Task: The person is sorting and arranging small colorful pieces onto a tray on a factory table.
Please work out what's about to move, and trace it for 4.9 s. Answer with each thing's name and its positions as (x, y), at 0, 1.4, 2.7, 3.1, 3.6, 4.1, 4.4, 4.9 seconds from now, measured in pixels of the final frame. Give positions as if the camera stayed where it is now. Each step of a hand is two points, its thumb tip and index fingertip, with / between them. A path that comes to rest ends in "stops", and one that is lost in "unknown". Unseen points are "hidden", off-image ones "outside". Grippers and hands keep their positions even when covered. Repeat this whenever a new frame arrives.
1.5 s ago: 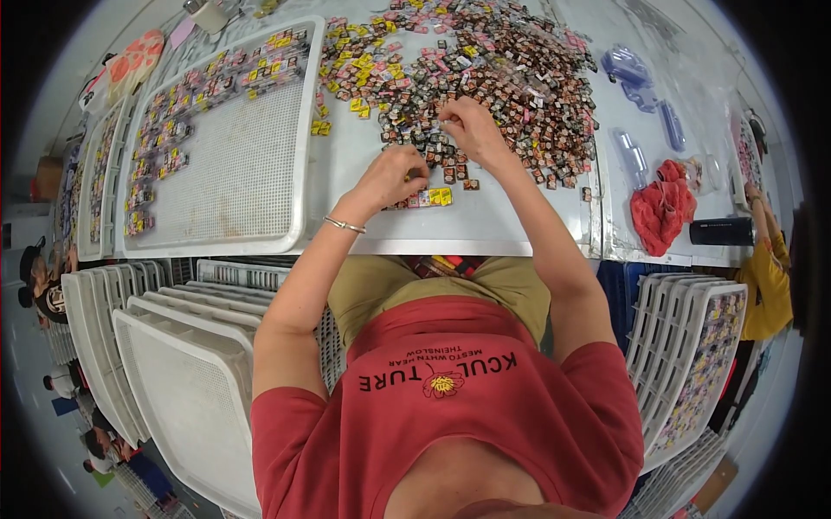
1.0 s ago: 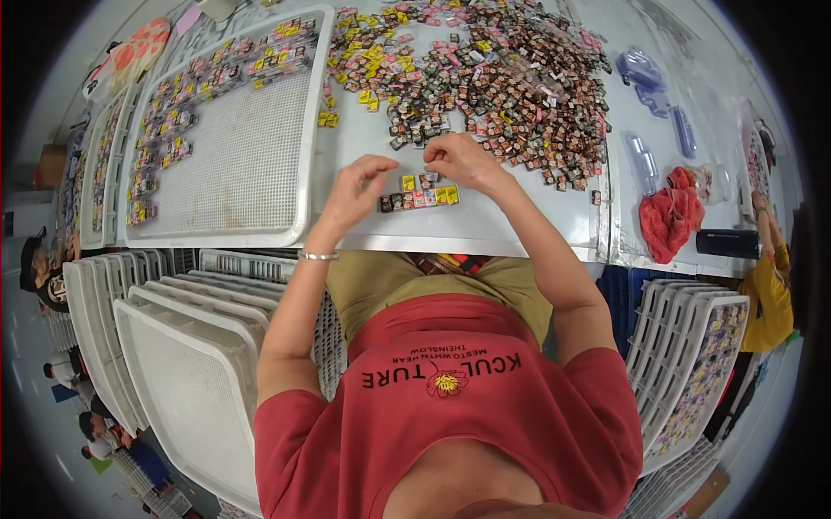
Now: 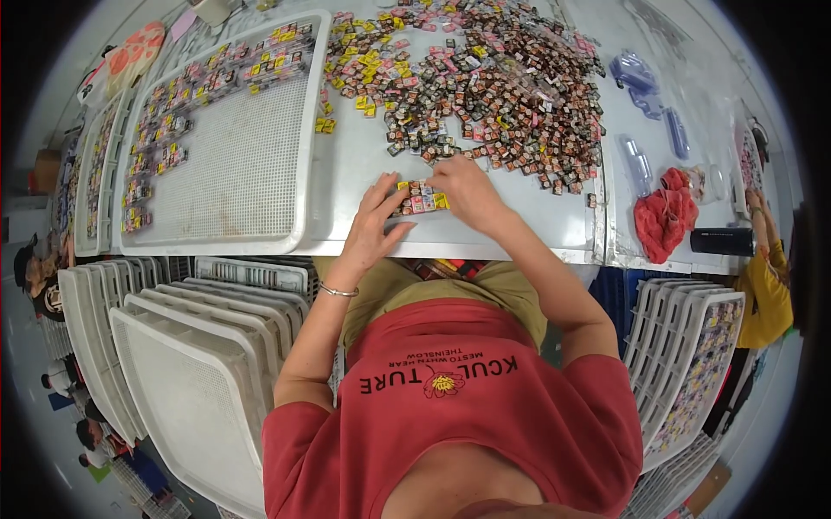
clear plastic blister pack: (418, 200) (221, 110) (172, 151) stops
clear plastic blister pack: hidden hidden (645, 166) (635, 153) (609, 157) (470, 204) (477, 209) (477, 209)
left hand: (408, 225)/(407, 190) (218, 122)/(221, 117) (160, 138)/(161, 143) (214, 76)/(220, 62) (426, 171)/(429, 153) (415, 147)/(418, 127) (360, 109)/(359, 100) (361, 116)/(358, 106)
right hand: (443, 189)/(433, 184) (343, 118)/(343, 102) (546, 173)/(545, 163) (630, 163)/(630, 164) (601, 162)/(600, 157) (463, 206)/(461, 198) (457, 133)/(455, 126) (456, 118)/(453, 109)

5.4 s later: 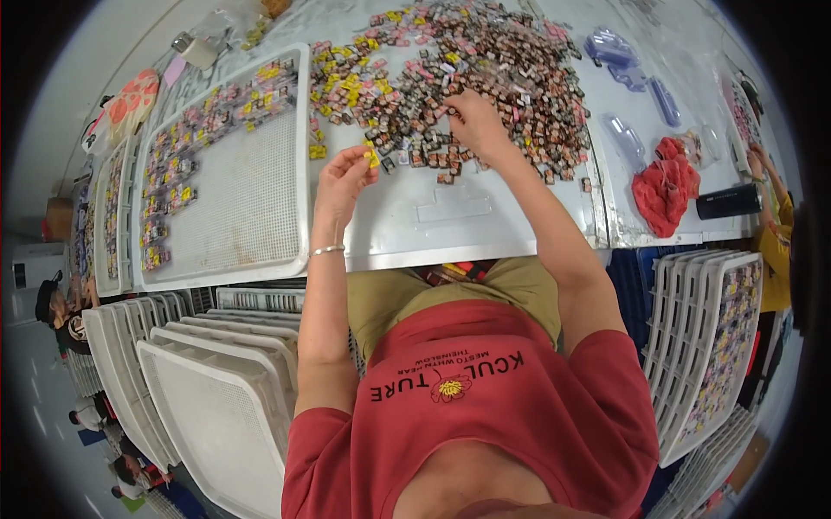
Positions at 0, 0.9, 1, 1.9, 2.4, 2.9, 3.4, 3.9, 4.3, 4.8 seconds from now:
small yellow piece: (371, 157) (420, 206) (421, 206) (421, 214) (423, 215) (410, 210) stops
small dark brown piece: (451, 110) (430, 209) (431, 208) (445, 206) (432, 217) (422, 210) stops
small white and blue piece: hidden hidden hidden hidden hidden (391, 162) (421, 162) (423, 199) (432, 208) (432, 208)
left hand: (368, 160)/(370, 151) (419, 226)/(419, 212) (419, 227)/(419, 213) (428, 235)/(429, 217) (430, 236)/(429, 219) (403, 234)/(405, 219) (419, 234)/(420, 208) (420, 233)/(421, 208) (416, 234)/(421, 210) (359, 144)/(357, 128)
right hand: (456, 121)/(450, 112) (445, 210)/(438, 205) (446, 211)/(439, 206) (442, 204)/(440, 197) (437, 210)/(441, 209) (404, 157)/(401, 152) (421, 168)/(416, 159) (433, 197)/(438, 198) (443, 147)/(444, 151) (448, 119)/(441, 111)

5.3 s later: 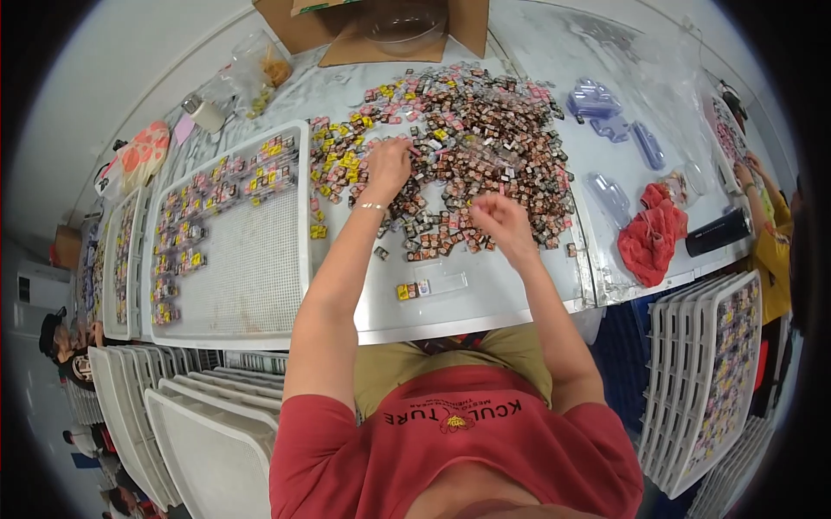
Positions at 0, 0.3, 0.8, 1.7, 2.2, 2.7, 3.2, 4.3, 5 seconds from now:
small pink piece: (476, 205) (490, 260) (435, 281) hidden hidden hidden hidden (424, 286) (424, 286)
small brown piece: hidden hidden hidden (481, 258) (489, 264) (489, 262) (449, 277) (433, 285) (433, 285)
small pink piece: hidden (414, 127) (398, 208) hidden hidden hidden hidden (443, 283) (443, 283)
left hand: (402, 152)/(405, 144) (410, 144)/(412, 139) (397, 205)/(399, 199) (436, 310)/(438, 277) (441, 240)/(441, 232) (442, 277)/(442, 271) (445, 313)/(443, 280) (409, 221)/(389, 191) (390, 293)/(388, 280)
right hand: (475, 212)/(471, 206) (495, 261)/(488, 249) (438, 274)/(440, 272) (482, 249)/(479, 245) (489, 257)/(485, 251) (487, 258)/(483, 252) (450, 274)/(450, 271) (431, 165)/(431, 160) (415, 145)/(413, 141)

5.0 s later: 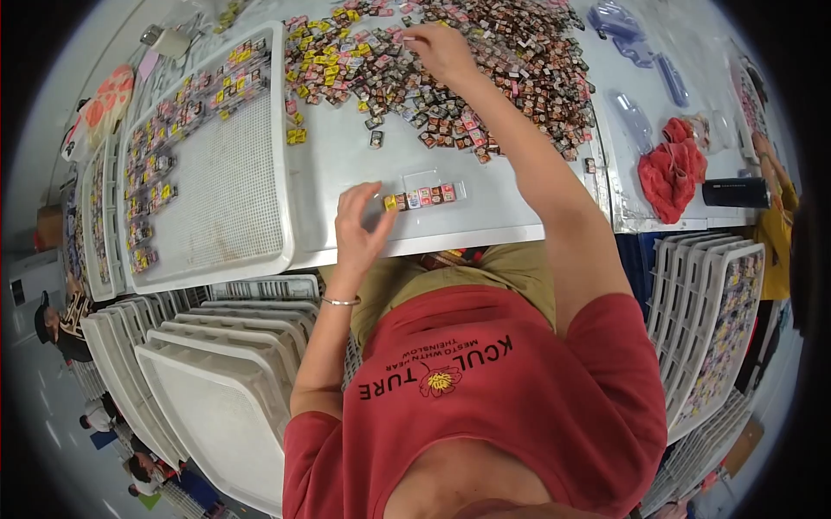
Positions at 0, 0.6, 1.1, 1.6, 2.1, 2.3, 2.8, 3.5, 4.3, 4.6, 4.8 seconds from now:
small pink piece: (408, 39) (474, 189) (479, 187) (479, 187) (479, 187) (479, 187) (479, 187) (482, 182) (486, 177) (413, 175) (400, 176)
small gray piece: hidden hidden hidden hidden (404, 112) (400, 108) (447, 171) (445, 188) stops
left hand: (381, 205)/(380, 190) (404, 215)/(393, 192) (406, 216)/(388, 184) (417, 211)/(397, 177) (380, 193)/(375, 176) (380, 191)/(375, 176) (442, 222)/(446, 187) (431, 224)/(439, 188) (393, 211)/(385, 180) (407, 222)/(406, 199) (412, 222)/(407, 199)
right hand: (409, 39)/(407, 35) (470, 185)/(469, 183) (507, 134)/(505, 127) (443, 125)/(435, 123) (403, 115)/(409, 107) (409, 114)/(409, 108) (451, 182)/(449, 168) (461, 195)/(455, 186) (488, 177)/(485, 162) (419, 172)/(418, 159) (404, 178)/(407, 168)

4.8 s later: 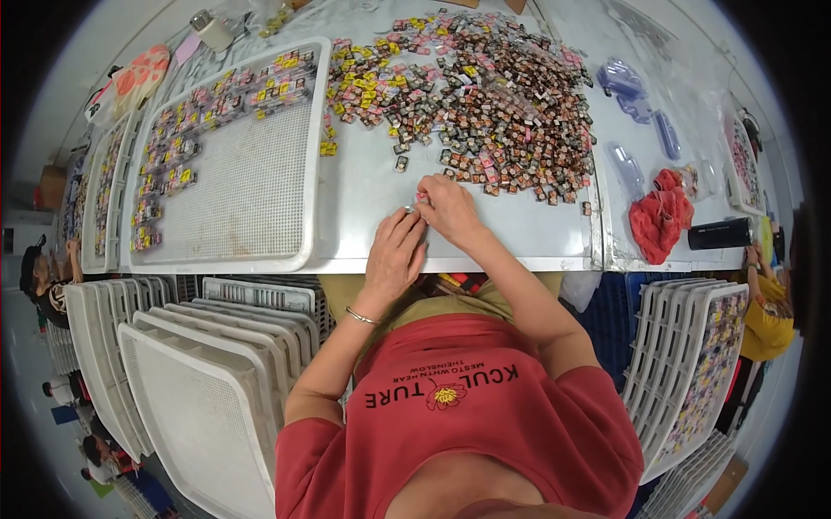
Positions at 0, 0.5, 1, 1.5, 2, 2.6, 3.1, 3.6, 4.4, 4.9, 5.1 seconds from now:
small dark piece: (401, 163) (401, 163) (408, 168) (415, 168) (423, 174) (440, 201) (437, 200) (435, 200) hidden hidden hidden
small brown piece: hidden hidden hidden hidden hidden hidden hidden (456, 156) (435, 204) (432, 212) (429, 213)
left hand: (423, 245)/(422, 223) (423, 245)/(427, 224) (415, 244)/(418, 228) (407, 237)/(409, 220) (419, 182)/(418, 171) (418, 216)/(424, 198) (423, 226)/(429, 206) (391, 213)/(400, 194) (424, 241)/(428, 214) (425, 244)/(425, 216) (423, 244)/(422, 216)
right hand: (420, 204)/(424, 196) (409, 154)/(404, 153) (418, 172)/(410, 169) (422, 172)/(415, 165) (428, 184)/(421, 163) (447, 209)/(444, 193) (438, 211)/(437, 206) (458, 170)/(460, 159) (436, 195)/(436, 194) (432, 203)/(430, 199) (436, 216)/(430, 207)

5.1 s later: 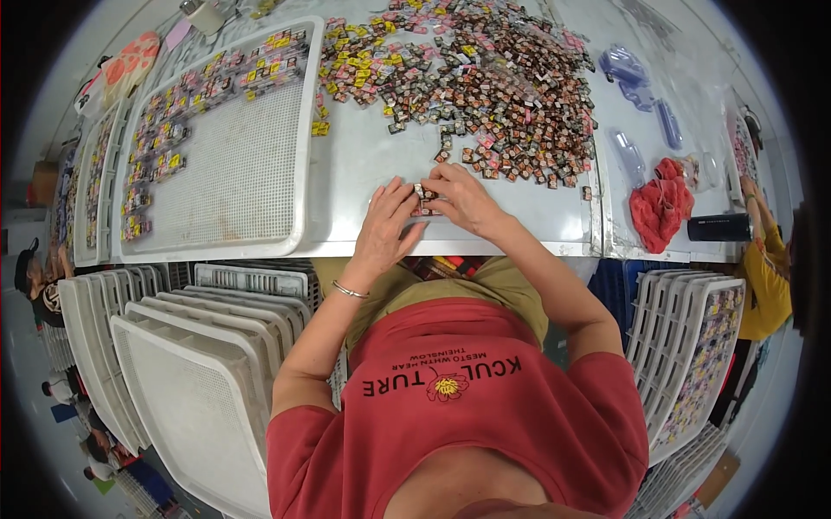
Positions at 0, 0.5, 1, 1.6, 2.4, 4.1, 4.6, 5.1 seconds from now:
clear plastic blister pack: (423, 205) (423, 205) (423, 205) (423, 205) (416, 182) (141, 205) hidden hidden
small gray piece: (457, 201) (457, 201) (457, 201) (457, 201) (453, 185) hidden hidden hidden
small brown piece: (426, 193) (422, 191) (419, 191) (422, 188) (427, 166) hidden hidden hidden
left hand: (419, 225)/(418, 197) (420, 226)/(418, 198) (418, 226)/(417, 198) (425, 226)/(421, 190) (366, 183)/(357, 156) (157, 192)/(157, 197) (174, 118)/(172, 109) (362, 100)/(365, 92)
right hand: (433, 196)/(426, 188) (435, 193)/(429, 188) (437, 201)/(425, 188) (469, 184)/(460, 172) (460, 164)/(461, 172) (460, 208)/(457, 210) (624, 165)/(624, 165) (627, 162)/(631, 166)

